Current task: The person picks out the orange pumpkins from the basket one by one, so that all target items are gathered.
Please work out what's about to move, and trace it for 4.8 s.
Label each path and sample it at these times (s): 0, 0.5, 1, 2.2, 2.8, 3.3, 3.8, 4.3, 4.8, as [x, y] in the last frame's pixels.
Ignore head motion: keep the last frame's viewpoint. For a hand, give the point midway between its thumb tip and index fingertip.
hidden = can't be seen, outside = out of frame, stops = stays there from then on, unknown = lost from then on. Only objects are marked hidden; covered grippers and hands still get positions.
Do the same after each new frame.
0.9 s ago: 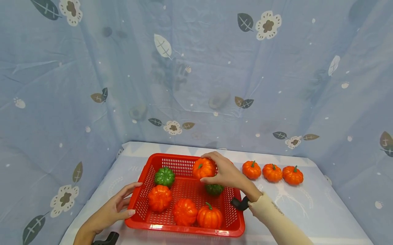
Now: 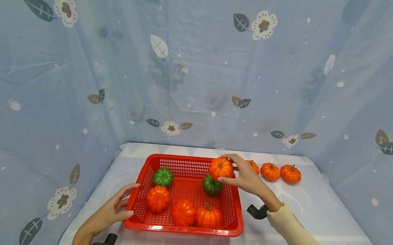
orange pumpkin: [220, 169] [237, 172] [249, 177] [257, 189] stops
right hand: [218, 168] [235, 170] [247, 175] [257, 186] [256, 185] [260, 178] [248, 168] [219, 171] [201, 184]

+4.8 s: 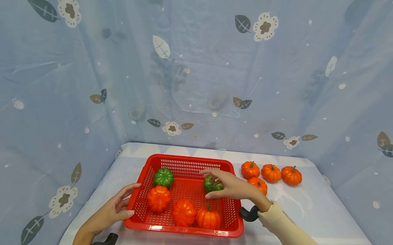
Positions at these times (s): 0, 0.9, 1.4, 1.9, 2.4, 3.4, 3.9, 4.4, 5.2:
orange pumpkin: [208, 218] [208, 218] [204, 206] [206, 192] [207, 185] [225, 178] [236, 178] [252, 179] [277, 184]
right hand: [201, 185] [205, 217] [201, 205] [201, 193] [205, 183] [223, 177] [235, 176] [251, 178] [275, 181]

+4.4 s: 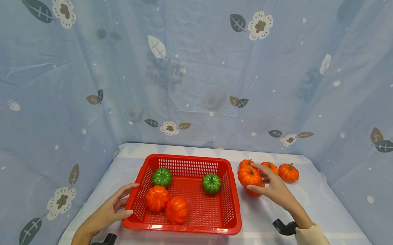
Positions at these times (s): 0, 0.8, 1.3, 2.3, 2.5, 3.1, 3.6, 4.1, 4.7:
orange pumpkin: [249, 176] [274, 180] [277, 185] stops
right hand: [248, 176] [273, 179] [277, 184] [275, 186] [277, 180] [259, 169] [234, 166] [207, 169] [184, 180]

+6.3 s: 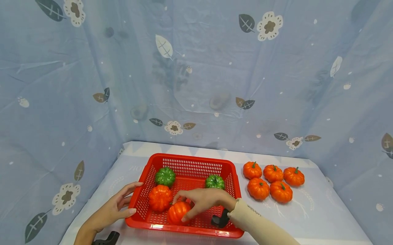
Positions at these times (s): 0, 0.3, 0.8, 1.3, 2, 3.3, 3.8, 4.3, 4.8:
orange pumpkin: [179, 213] [181, 215] [179, 214] [178, 208] [182, 197] [205, 181] [208, 180] [216, 178] [231, 176]
right hand: [178, 212] [178, 211] [176, 213] [174, 207] [177, 196] [200, 181] [203, 180] [213, 176] [229, 175]

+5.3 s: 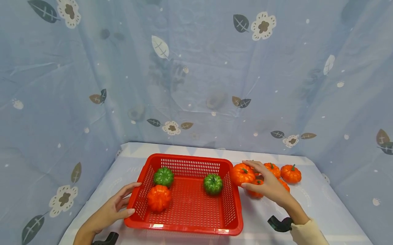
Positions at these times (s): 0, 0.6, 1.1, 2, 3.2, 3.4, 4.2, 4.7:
orange pumpkin: [243, 175] [260, 181] [273, 182] [300, 189] [299, 193] stops
right hand: [241, 173] [259, 177] [272, 180] [302, 184] [302, 183] [297, 176] [239, 158] [203, 166]

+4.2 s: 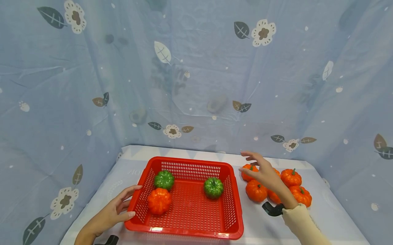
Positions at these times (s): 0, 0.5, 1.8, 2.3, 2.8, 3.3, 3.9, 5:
orange pumpkin: [160, 201] [160, 201] [159, 202] [164, 212] [171, 214] [173, 201] [177, 183] [201, 174]
right hand: [239, 162] [204, 169] [157, 195] [161, 203] [167, 210] [169, 201] [171, 182] [198, 173]

